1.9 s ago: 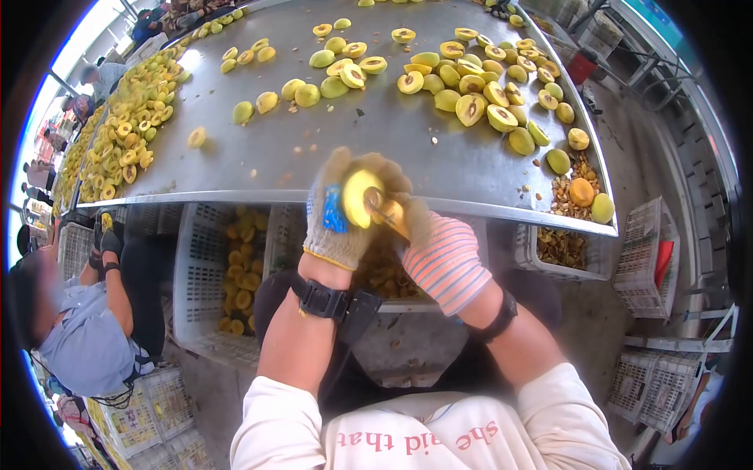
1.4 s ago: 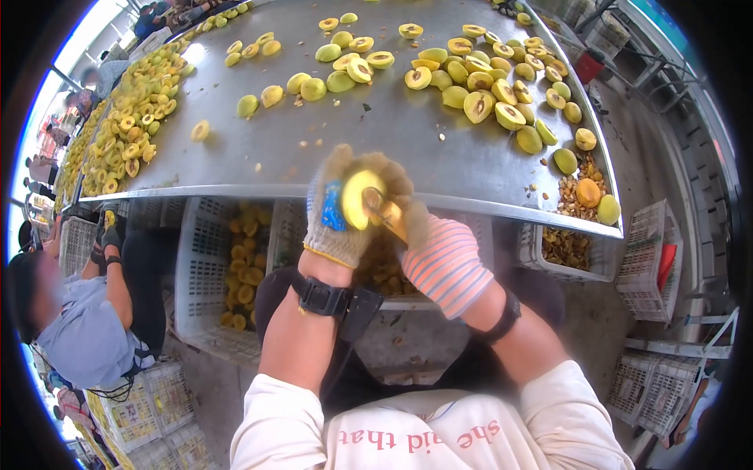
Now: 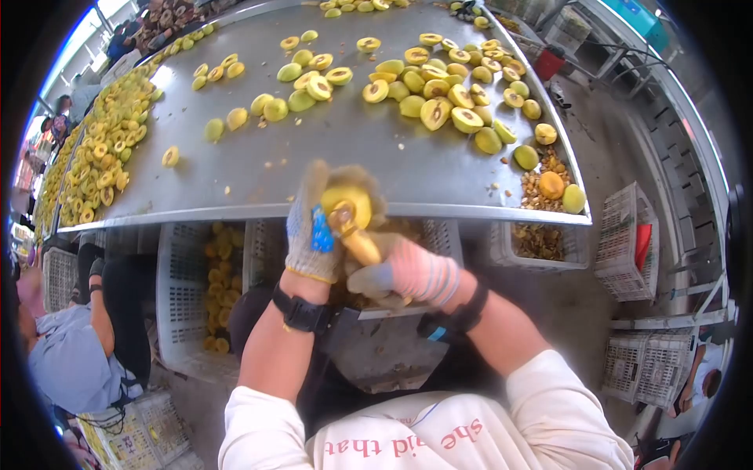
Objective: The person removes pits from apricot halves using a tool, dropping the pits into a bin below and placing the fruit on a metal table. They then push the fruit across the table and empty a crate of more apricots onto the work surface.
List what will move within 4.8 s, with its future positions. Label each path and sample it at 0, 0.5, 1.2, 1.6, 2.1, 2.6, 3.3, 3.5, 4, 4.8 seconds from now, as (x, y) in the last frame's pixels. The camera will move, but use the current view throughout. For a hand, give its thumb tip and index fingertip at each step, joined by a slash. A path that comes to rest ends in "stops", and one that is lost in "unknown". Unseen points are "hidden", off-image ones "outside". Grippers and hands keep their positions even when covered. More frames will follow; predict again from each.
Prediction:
wooden-handled pitting tool: (358, 241) (423, 228) (491, 122) (493, 73) (430, 103) (445, 81) (179, 314) (141, 385) (236, 387) (371, 243)
yellow apricot half: (346, 208) (274, 222) hidden hidden hidden hidden hidden hidden hidden hidden
yellow apricot half: hidden hidden hidden hidden hidden hidden (168, 411) (147, 414) (200, 420) (341, 234)
yellow apricot half: (435, 113) (435, 113) (430, 108) (391, 137) (411, 185) stops
yellow-green apricot half: hidden hidden (409, 108) (423, 181) (440, 191) stops
yellow apricot half: hidden hidden hidden (441, 128) (442, 144) (440, 157) stops
yellow-green apricot half: hidden hidden (471, 143) (473, 190) (471, 179) stops
yellow-green apricot half: (215, 129) (215, 129) (222, 112) hidden hidden hidden hidden hidden hidden hidden
yellow-green apricot half: (275, 109) (275, 109) (275, 109) (272, 116) (326, 132) hidden hidden hidden hidden hidden
left hand: (311, 167)/(351, 178) (262, 193)/(282, 192) (223, 124)/(215, 130) (253, 83)/(245, 92) (359, 95)/(350, 90) (345, 89)/(349, 77) (137, 419)/(120, 353) (125, 415)/(121, 389) (162, 413)/(174, 391) (308, 211)/(331, 194)
right hand: (358, 286)/(355, 276) (419, 266)/(421, 238) (489, 134)/(499, 132) (488, 86)/(495, 81) (439, 113)/(429, 98) (443, 98)/(437, 81) (185, 360)/(165, 306) (166, 410)/(140, 375) (241, 408)/(232, 383) (372, 274)/(385, 240)

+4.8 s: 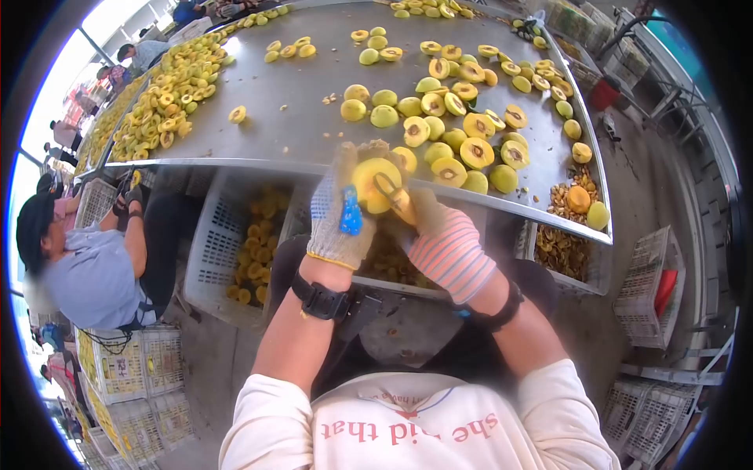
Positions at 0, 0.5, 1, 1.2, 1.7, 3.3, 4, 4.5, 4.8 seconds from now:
wooden-handled pitting tool: (399, 201) (409, 210) (450, 211) (454, 203) (460, 177) (442, 223) (459, 187) (428, 174) (409, 175)
yellow apricot half: (375, 184) (407, 186) hidden hidden hidden hidden hidden hidden hidden
yellow apricot half: (404, 160) (404, 160) (404, 160) (399, 162) (419, 183) hidden hidden hidden hidden
yellow apricot half: (448, 172) (448, 172) (448, 172) (448, 172) (448, 172) (448, 172) (442, 172) (398, 179) (396, 185)
left hand: (353, 159)/(373, 154) (399, 153)/(404, 163) (310, 154)/(292, 148) (404, 157)/(387, 134) (440, 192)/(432, 146) (287, 156)/(269, 144) (441, 153)/(439, 147) (384, 157)/(397, 153) (397, 177)/(401, 168)
right hand: (394, 227)/(411, 201) (404, 238)/(399, 237) (455, 232)/(465, 216) (450, 224)/(465, 209) (436, 197)/(430, 192) (443, 243)/(457, 227) (438, 205)/(454, 195) (397, 197)/(415, 183) (396, 199)/(405, 186)

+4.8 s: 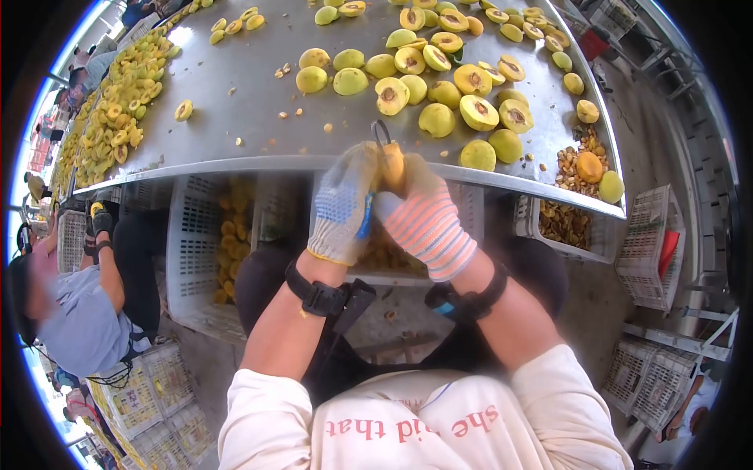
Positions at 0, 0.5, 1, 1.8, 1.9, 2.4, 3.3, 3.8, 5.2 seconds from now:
wooden-handled pitting tool: (389, 159) (388, 196) (380, 206) (430, 223) (445, 236) (436, 235) (431, 208) (457, 197) (363, 213)
yellow apricot half: (374, 172) (352, 181) (360, 178) (440, 180) (446, 192) (442, 201) hidden hidden hidden
yellow apricot half: (392, 96) (392, 96) (392, 96) (392, 96) (392, 96) (392, 96) (392, 96) (395, 93) (360, 175)
left hand: (373, 165)/(377, 149) (312, 141)/(349, 139) (353, 156)/(357, 142) (444, 149)/(437, 140) (471, 171)/(464, 158) (446, 196)/(462, 157) (415, 180)/(420, 156) (402, 98)/(392, 77) (348, 142)/(362, 143)
right hand: (376, 194)/(385, 172) (376, 227)/(396, 201) (366, 240)/(371, 215) (393, 267)/(401, 247) (415, 285)/(426, 268) (413, 284)/(429, 288) (444, 233)/(453, 217) (453, 219)/(469, 204) (347, 253)/(352, 239)

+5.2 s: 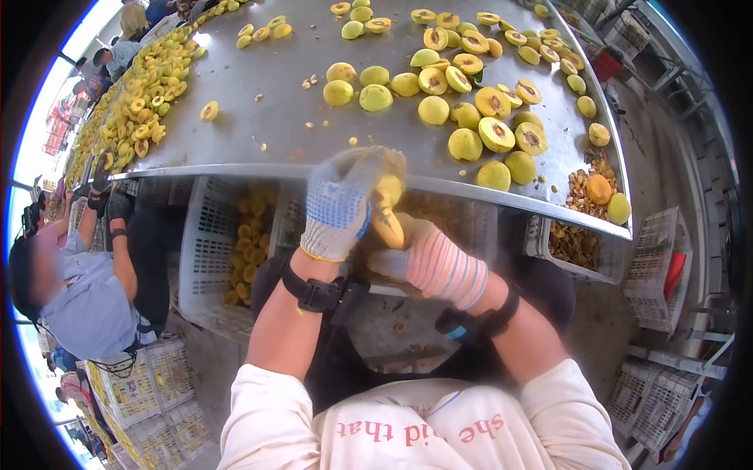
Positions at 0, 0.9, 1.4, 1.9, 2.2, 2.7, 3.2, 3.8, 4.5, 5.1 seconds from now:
wooden-handled pitting tool: (387, 224) (506, 217) (494, 207) (447, 200) (406, 190) (382, 203) (425, 234) (471, 244) (477, 207) (444, 199)
yellow-green apricot half: (466, 145) (466, 145) (466, 169) (394, 154) (386, 166) (368, 178) (413, 191) (417, 186) hidden hidden
yellow-green apricot half: (433, 110) (433, 110) (433, 110) (433, 110) (433, 110) (433, 110) (433, 110) (433, 110) (440, 109) (422, 176)
left hand: (379, 158)/(390, 159) (481, 142)/(463, 115) (475, 182)/(478, 157) (362, 112)/(405, 121) (365, 136)/(393, 136) (341, 157)/(356, 150) (412, 160)/(425, 156) (396, 121)/(444, 154) (456, 115)/(447, 96) (416, 134)/(444, 144)
right hand: (371, 260)/(375, 248) (492, 237)/(508, 220) (479, 232)/(489, 210) (427, 228)/(447, 205) (393, 219)/(415, 202) (370, 236)/(381, 213) (409, 290)/(408, 262) (464, 296)/(466, 292) (462, 231)/(474, 214) (424, 228)/(446, 210)

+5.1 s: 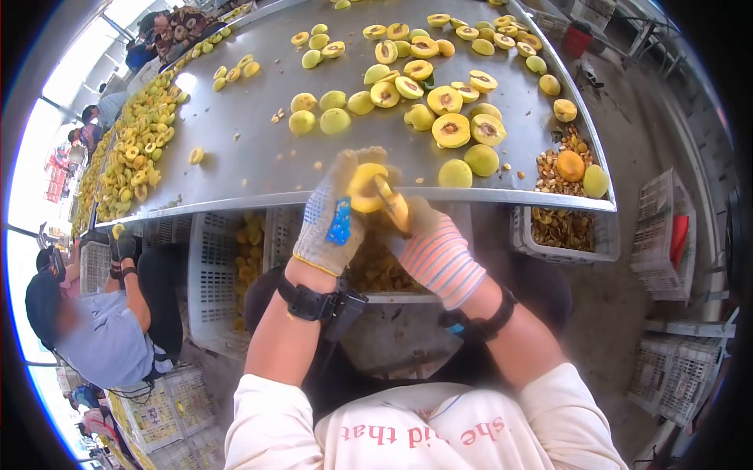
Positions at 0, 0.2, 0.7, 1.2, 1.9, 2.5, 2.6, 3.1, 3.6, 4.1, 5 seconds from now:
wooden-handled pitting tool: (394, 204) (376, 210) (367, 212) (361, 224) (369, 245) (417, 271) (424, 272) (428, 246) (371, 214) (358, 221) (359, 230)
yellow-green apricot half: (368, 187) (354, 193) (347, 191) (351, 197) (342, 206) hidden hidden hidden hidden hidden hidden
yellow-green apricot half: (455, 174) (455, 174) (455, 174) (455, 174) (455, 174) (459, 175) (460, 173) (368, 175) (353, 198) (351, 195) (356, 201)
left hand: (341, 152)/(376, 155) (328, 167)/(356, 164) (320, 175)/(336, 162) (327, 166)/(351, 171) (300, 165)/(341, 176) (471, 171)/(452, 150) (482, 179)/(460, 155) (338, 140)/(384, 147) (324, 172)/(345, 166) (326, 180)/(336, 171) (332, 181)/(343, 177)
right hand: (378, 234)/(399, 215) (365, 239)/(387, 222) (348, 238)/(359, 218) (339, 253)/(346, 231) (365, 288)/(368, 282) (444, 284)/(440, 276) (451, 283)/(447, 275) (437, 267)/(445, 247) (369, 244)/(387, 225) (344, 254)/(347, 234) (345, 260)/(346, 236)

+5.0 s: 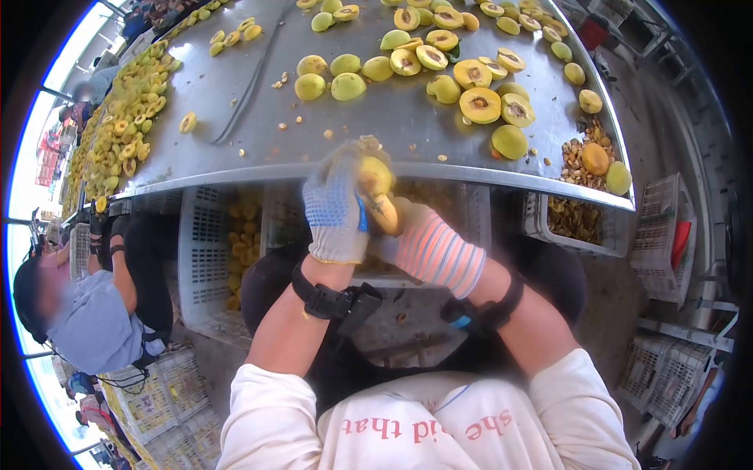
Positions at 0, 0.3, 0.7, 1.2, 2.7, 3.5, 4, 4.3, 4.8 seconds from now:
wooden-handled pitting tool: (382, 210) (382, 211) (380, 218) (379, 226) (465, 242) (516, 166) (450, 163) (380, 184) (341, 244)
yellow-green apricot half: (374, 176) (374, 183) (377, 183) (382, 197) hidden hidden hidden hidden hidden
yellow apricot half: (480, 106) (480, 106) (480, 106) (480, 106) (485, 104) (450, 129) (396, 173) (360, 172) hidden
left hand: (354, 151)/(366, 147) (358, 155)/(369, 149) (367, 155)/(374, 153) (382, 166)/(389, 164) (502, 135)/(498, 100) (468, 148)/(461, 109) (372, 135)/(393, 122) (327, 138)/(352, 129) (296, 198)/(291, 181)
right hand: (366, 246)/(365, 217) (375, 246)/(378, 218) (366, 260)/(371, 247) (361, 266)/(369, 254) (485, 254)/(484, 247) (493, 182)/(508, 173) (409, 181)/(416, 156) (365, 215)/(391, 193) (324, 276)/(317, 254)

